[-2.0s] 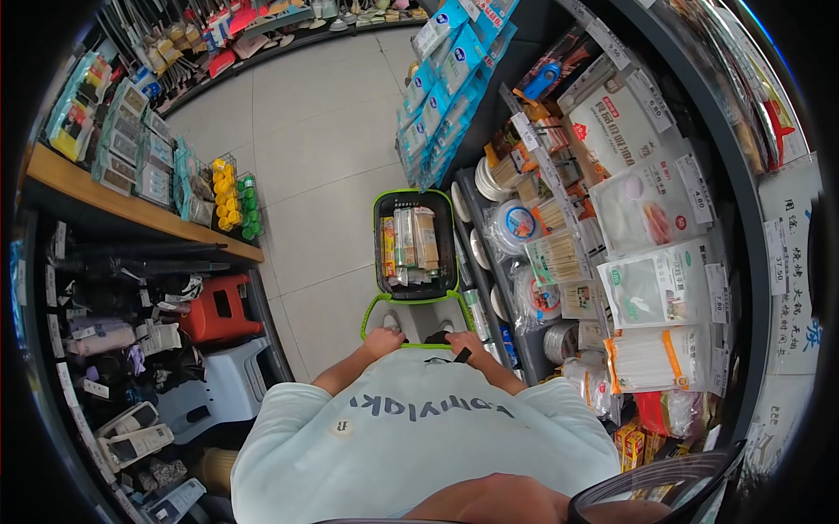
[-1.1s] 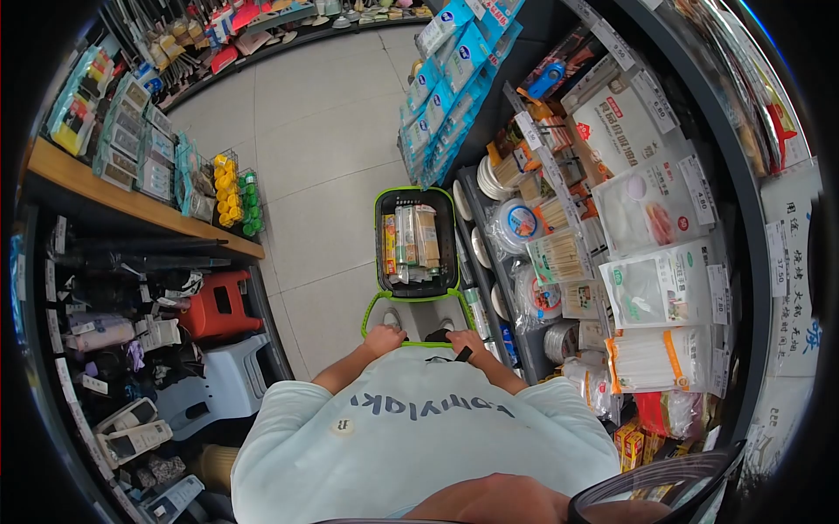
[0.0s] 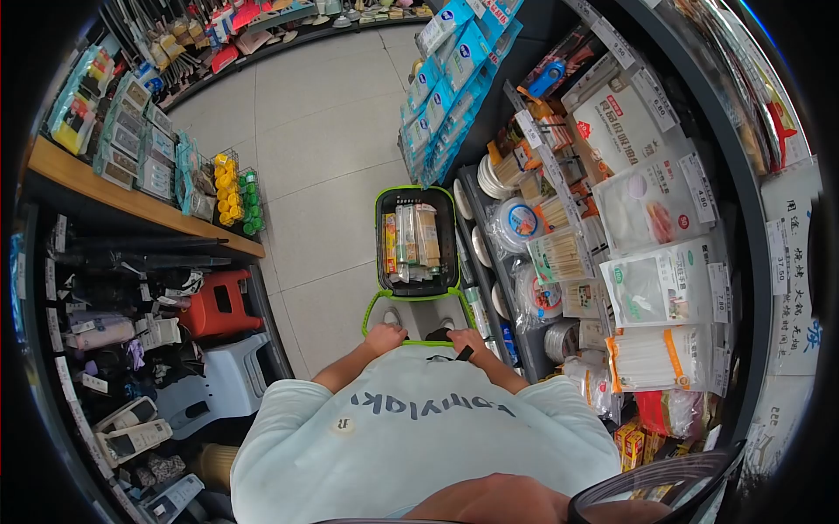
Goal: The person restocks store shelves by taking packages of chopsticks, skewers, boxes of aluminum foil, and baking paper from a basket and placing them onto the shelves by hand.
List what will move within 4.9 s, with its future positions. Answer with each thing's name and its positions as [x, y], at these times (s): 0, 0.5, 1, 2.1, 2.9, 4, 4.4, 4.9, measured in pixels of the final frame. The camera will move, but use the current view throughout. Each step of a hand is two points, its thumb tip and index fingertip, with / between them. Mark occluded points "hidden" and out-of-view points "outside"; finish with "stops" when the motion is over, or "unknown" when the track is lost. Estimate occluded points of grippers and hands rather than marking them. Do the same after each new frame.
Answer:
left hand: [401, 340]/[398, 337] [400, 341]/[398, 338] [400, 340]/[398, 337] [357, 497]/[266, 449] [295, 466]/[253, 481] [219, 447]/[220, 446] [250, 481]/[224, 454] [241, 442]/[203, 398]

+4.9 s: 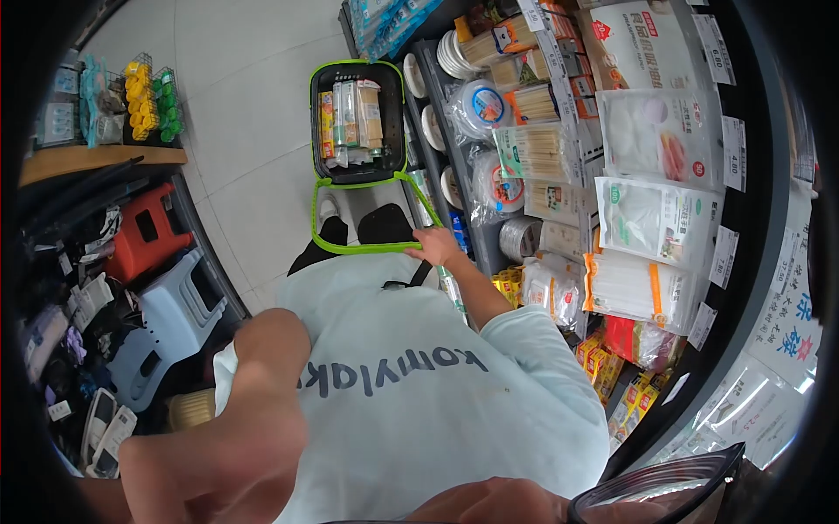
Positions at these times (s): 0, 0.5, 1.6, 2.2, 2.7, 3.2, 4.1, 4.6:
black wheeled shopping basket with green handle: [359, 123] [363, 116] [373, 121] [373, 121] [373, 121] [360, 100] [353, 110] [353, 112]
right hand: [408, 251]/[421, 240] [413, 249]/[423, 236] [711, 409]/[745, 363] [723, 395]/[723, 385] [507, 97]/[509, 85] [408, 198]/[414, 201] [371, 135]/[383, 124] [378, 131]/[380, 132]

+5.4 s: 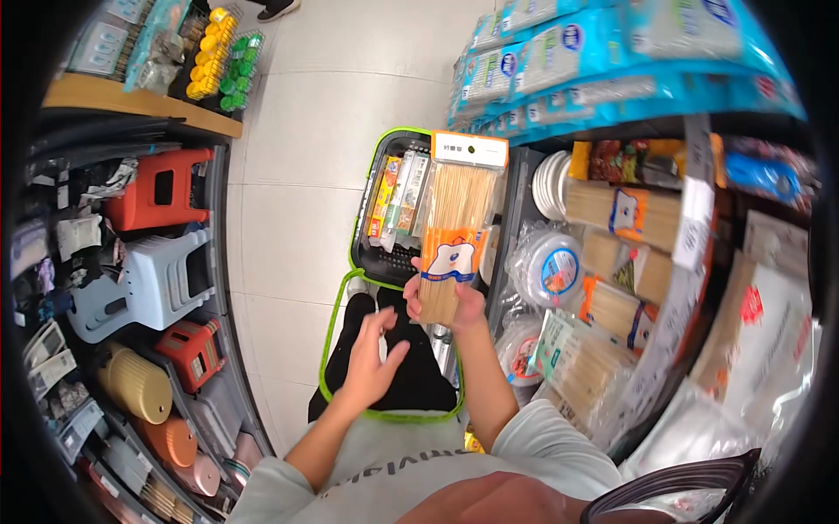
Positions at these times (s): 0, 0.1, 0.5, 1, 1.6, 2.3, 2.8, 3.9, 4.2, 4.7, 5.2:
pack of bamboo skewers with orange bear label: [458, 228] [459, 272] [401, 490] outside outside outside outside outside outside outside outside
left hand: [406, 346]/[392, 312] [397, 362]/[388, 321] outside/[390, 512] outside outside outside outside outside outside outside outside
right hand: [464, 286]/[413, 258] [471, 345]/[409, 304] [399, 510]/[388, 481] outside outside outside outside outside outside outside outside

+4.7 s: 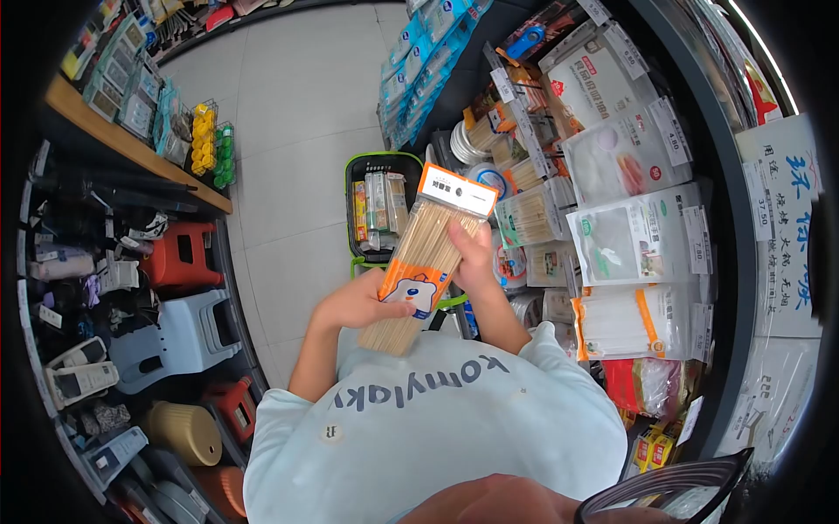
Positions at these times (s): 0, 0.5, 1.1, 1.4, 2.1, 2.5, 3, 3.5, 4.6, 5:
pack of bamboo skewers with orange bear label: [427, 258] [436, 255] [440, 231] [458, 191] [490, 147] [494, 142] [506, 142] [501, 143] stops
left hand: [409, 314]/[418, 283] [425, 305]/[430, 285] [412, 266]/[405, 266] [399, 264]/[388, 243] [397, 290]/[391, 270] [394, 295]/[389, 278] [397, 296]/[391, 280] [388, 301]/[382, 288] [381, 313]/[371, 314] [377, 323]/[366, 324]
right hand: [452, 225]/[436, 203] [481, 198]/[458, 187] [480, 181]/[468, 175] [491, 157]/[485, 153] [518, 134]/[513, 135] [524, 132]/[526, 125] [534, 123]/[526, 126] [536, 130]/[533, 136] [427, 288]/[432, 290] [423, 309]/[433, 314]

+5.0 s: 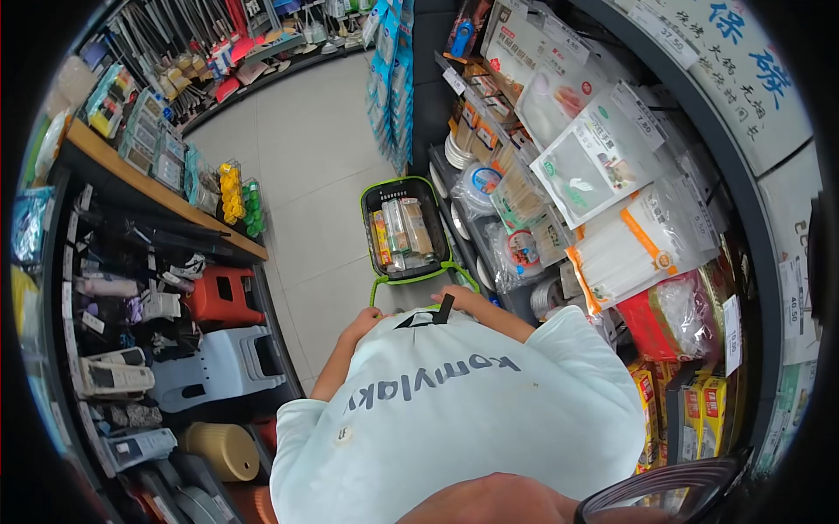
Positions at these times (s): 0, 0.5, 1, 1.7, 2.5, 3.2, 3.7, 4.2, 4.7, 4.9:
black wheeled shopping basket with green handle: [405, 229] [420, 265] [440, 315] [440, 372] [447, 412] [482, 441] [496, 472] [496, 483] [500, 498] [507, 500]
left hand: [389, 318]/[381, 321] [419, 354]/[411, 352] [443, 398]/[436, 392] [441, 461]/[431, 456] [443, 495]/[431, 491] [498, 517]/[491, 512] outside outside outside outside
right hand: [432, 299]/[445, 305] [509, 341]/[512, 336] [533, 374]/[533, 367] [484, 446]/[493, 441] [485, 486]/[490, 480] [535, 500]/[539, 493] [541, 513]/[546, 509] outside outside outside

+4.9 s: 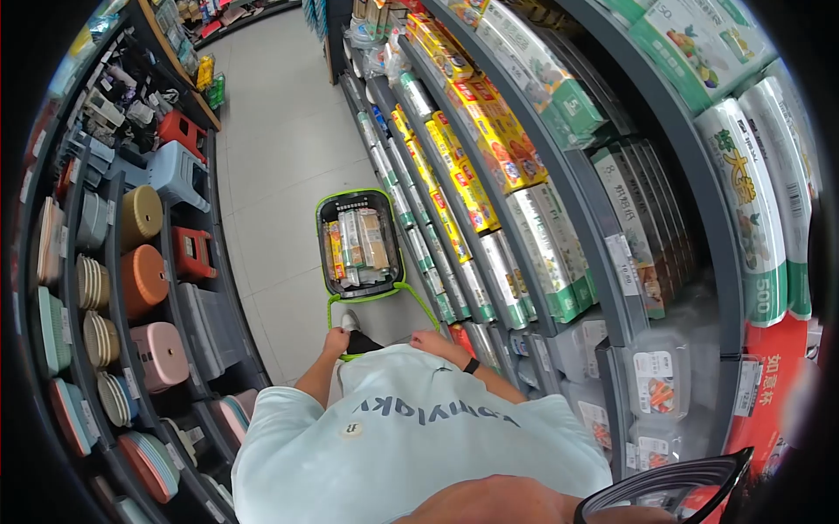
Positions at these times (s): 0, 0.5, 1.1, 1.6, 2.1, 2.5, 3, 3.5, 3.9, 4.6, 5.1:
black wheeled shopping basket with green handle: [359, 244] [372, 247] [361, 239] [363, 243] [360, 241] [357, 237] [353, 221] [374, 230] [382, 241] [431, 288] [431, 288]
white and green box of baking paper: [351, 240] [351, 240] [351, 240] [351, 240] [353, 236] [342, 216] [378, 149] [433, 149] [503, 195] [544, 295] [563, 310]
left hand: [349, 331]/[347, 335] [389, 344]/[383, 345] [379, 339]/[381, 337] [375, 325]/[377, 322] [372, 323]/[372, 320] [374, 340]/[374, 343] [389, 301]/[385, 297] [419, 307]/[413, 309] [420, 313]/[409, 310] [480, 280]/[472, 226] [527, 284]/[515, 229]
right hand: [411, 343]/[414, 342] [439, 331]/[450, 335] [397, 287]/[402, 287] [376, 277]/[384, 271] [370, 264]/[375, 267] [366, 244]/[364, 248] [422, 209]/[392, 214] [486, 229]/[458, 227] [561, 274]/[525, 262] [597, 330]/[559, 319] [598, 339]/[561, 343]

